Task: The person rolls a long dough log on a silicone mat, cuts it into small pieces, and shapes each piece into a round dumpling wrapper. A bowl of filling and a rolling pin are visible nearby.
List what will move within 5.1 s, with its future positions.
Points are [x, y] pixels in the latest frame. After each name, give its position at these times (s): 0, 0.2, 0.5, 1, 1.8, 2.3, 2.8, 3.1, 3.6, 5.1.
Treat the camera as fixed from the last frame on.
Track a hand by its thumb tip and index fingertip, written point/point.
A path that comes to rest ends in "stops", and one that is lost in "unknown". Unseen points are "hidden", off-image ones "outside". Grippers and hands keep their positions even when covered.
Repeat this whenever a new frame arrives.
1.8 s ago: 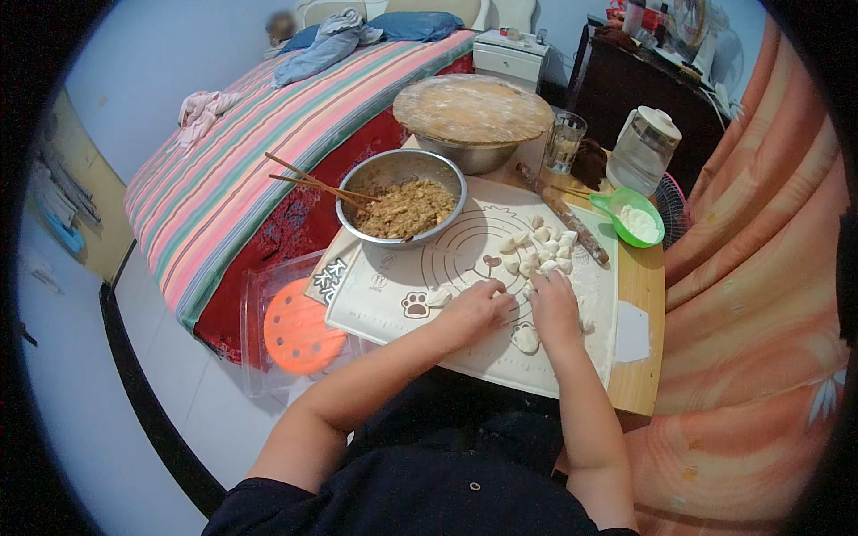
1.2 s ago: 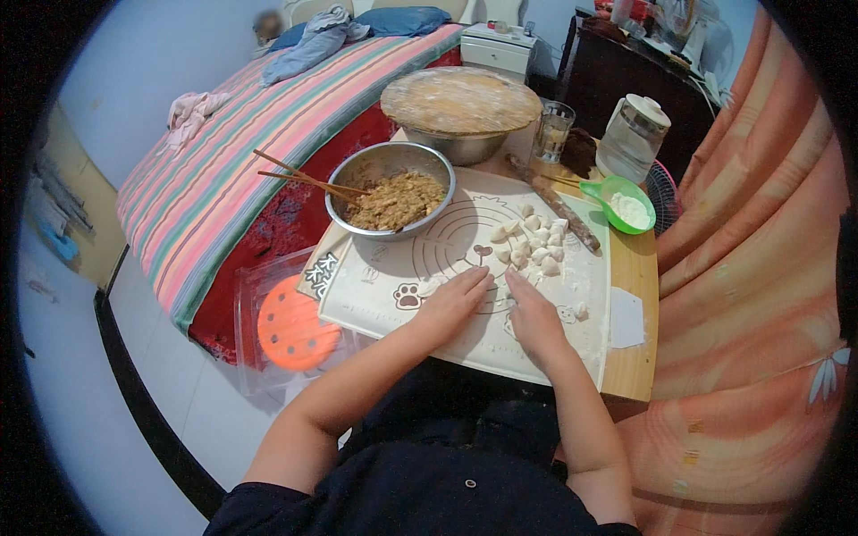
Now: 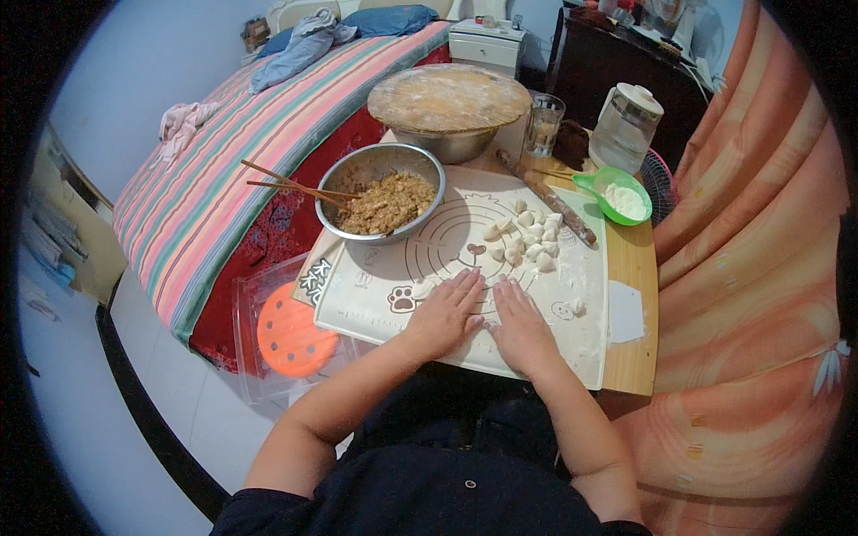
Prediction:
small dough piece: [513, 257] [513, 257] [512, 264] [509, 276] hidden hidden hidden [504, 297] [504, 297] hidden
left hand: [476, 317]/[479, 280] [470, 310]/[481, 288] [496, 263]/[499, 251] [477, 282]/[483, 265] [477, 302]/[481, 270] [469, 271]/[480, 255] [474, 291]/[480, 262] [475, 269]/[479, 248] [485, 274]/[492, 263] [494, 234]/[502, 216]
right hand: [492, 321]/[500, 288] [501, 319]/[502, 293] [514, 272]/[509, 253] [507, 286]/[508, 269] [496, 304]/[510, 266] [505, 273]/[508, 259] [485, 300]/[501, 266] [506, 270]/[505, 248] [521, 290]/[510, 271] [546, 270]/[548, 251]

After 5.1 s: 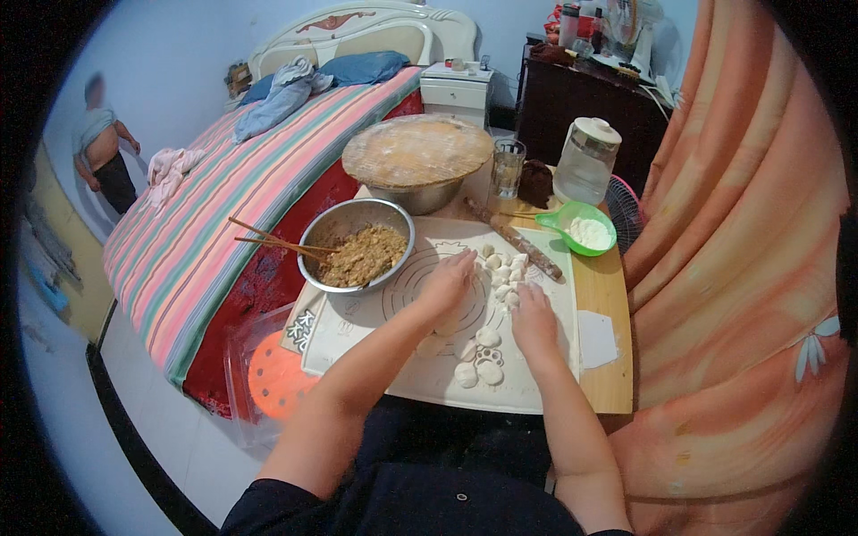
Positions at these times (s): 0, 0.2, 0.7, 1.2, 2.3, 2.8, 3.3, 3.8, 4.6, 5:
left hand: [468, 278]/[475, 261] [485, 296]/[490, 286] [474, 312]/[482, 303] [485, 316]/[495, 303] [483, 342]/[482, 303] [476, 316]/[484, 309] [501, 308]/[508, 296] [486, 309]/[489, 302] [494, 336]/[501, 307] [495, 301]/[504, 284]
right hand: [518, 308]/[519, 290] [514, 320]/[511, 302] [508, 322]/[500, 310] [510, 328]/[502, 315] [493, 339]/[502, 308] [546, 330]/[542, 316] [537, 343]/[532, 330] [547, 331]/[545, 319] [513, 345]/[530, 318] [523, 305]/[520, 288]

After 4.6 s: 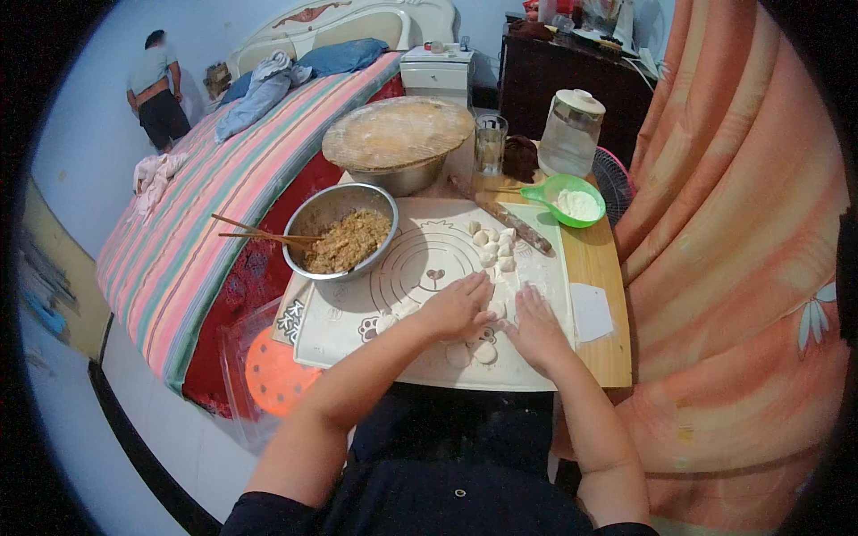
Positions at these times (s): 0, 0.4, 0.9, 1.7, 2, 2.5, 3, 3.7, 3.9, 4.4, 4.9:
left hand: [484, 314]/[489, 284] [483, 278]/[491, 260] [488, 284]/[493, 278] [501, 316]/[500, 290] [481, 282]/[488, 270] [493, 270]/[496, 259] [486, 283]/[492, 276] [498, 301]/[494, 268] [494, 305]/[491, 276] [477, 254]/[488, 236] [488, 275]/[491, 267]
right hand: [504, 322]/[520, 294] [512, 280]/[507, 263] [514, 285]/[509, 267] [509, 324]/[514, 293] [512, 289]/[509, 269] [516, 276]/[512, 267] [523, 286]/[516, 277] [508, 301]/[517, 271] [506, 310]/[517, 279] [512, 263]/[504, 243] [517, 276]/[510, 270]

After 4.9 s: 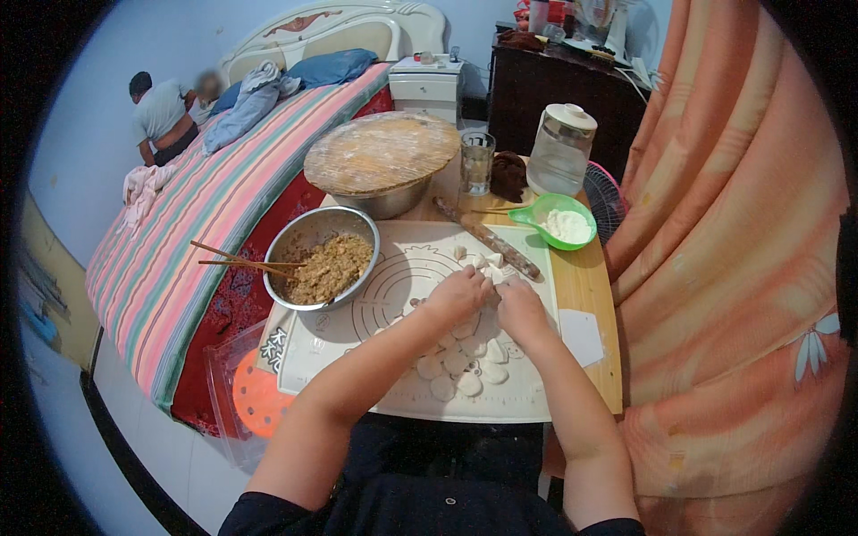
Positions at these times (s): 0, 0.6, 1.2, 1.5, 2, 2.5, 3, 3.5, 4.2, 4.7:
small dough piece: [460, 252] [460, 252] [460, 252] [460, 252] [460, 252] [460, 252] [458, 245] [490, 267] [485, 269] hidden
left hand: [474, 299]/[478, 292] [481, 321]/[490, 288] [475, 271]/[478, 254] [478, 275]/[480, 265] [487, 307]/[486, 272] [469, 279]/[472, 265] [459, 261]/[461, 247] [486, 275]/[493, 258] [482, 274]/[490, 264] [490, 293]/[494, 263]
right hand: [504, 301]/[497, 295] [489, 325]/[498, 292] [500, 271]/[496, 258] [500, 274]/[495, 267] [499, 299]/[501, 273] [499, 302]/[500, 291] [531, 290]/[521, 290] stops

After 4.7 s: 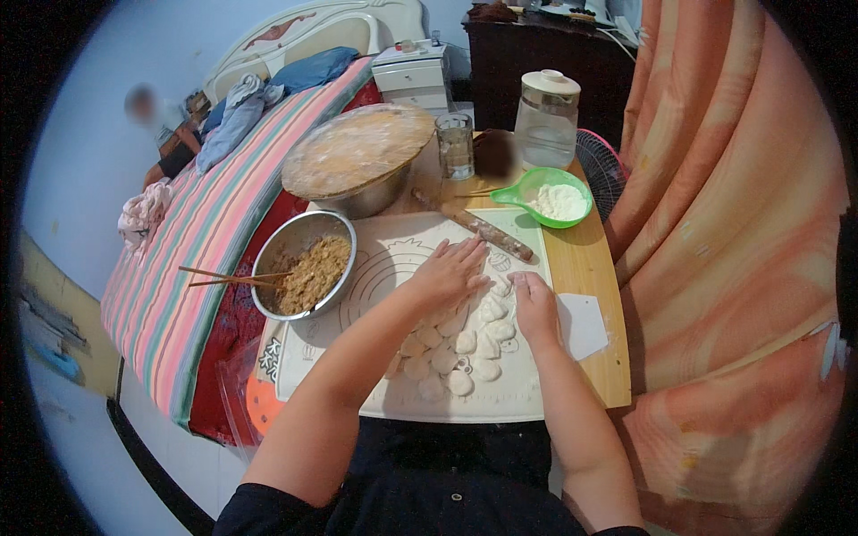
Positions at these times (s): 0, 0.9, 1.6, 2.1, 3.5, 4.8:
wooden rolling pin: [473, 224] [473, 224] [469, 211] [487, 236] [511, 291] [494, 316]
left hand: [482, 280]/[484, 248] [437, 366]/[425, 314] [467, 330]/[475, 294] [470, 366]/[481, 327] [461, 351]/[470, 336] [457, 390]/[450, 348]
right hand: [518, 276]/[514, 277] [451, 362]/[448, 320] [504, 239]/[510, 220] [536, 271]/[541, 252] [544, 358]/[552, 335] [539, 371]/[543, 350]

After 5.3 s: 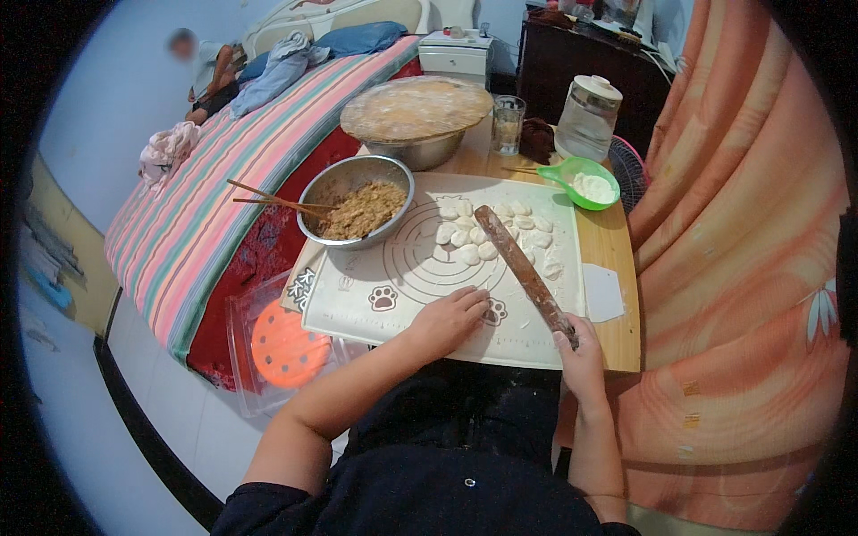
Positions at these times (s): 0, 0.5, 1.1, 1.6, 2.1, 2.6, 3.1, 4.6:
wooden rolling pin: [527, 275] [501, 288] [480, 292] [476, 314] [479, 319] [464, 315] [478, 316] [467, 319]
flattened dough piece: [483, 310] [483, 307] [483, 307] [473, 305] [463, 303] [462, 308] [462, 313] [459, 303]
left hand: [481, 326]/[488, 305] [479, 326]/[484, 291] [449, 282]/[441, 249] [436, 326]/[431, 289] [457, 309]/[463, 294] [438, 317]/[434, 277] [463, 312]/[473, 304] [445, 306]/[447, 307]
right hand: [559, 334]/[565, 316] [544, 331]/[549, 308] [513, 288]/[528, 255] [514, 335]/[523, 301] [510, 335]/[521, 304] [495, 326]/[513, 289] [506, 334]/[511, 308] [499, 337]/[502, 312]

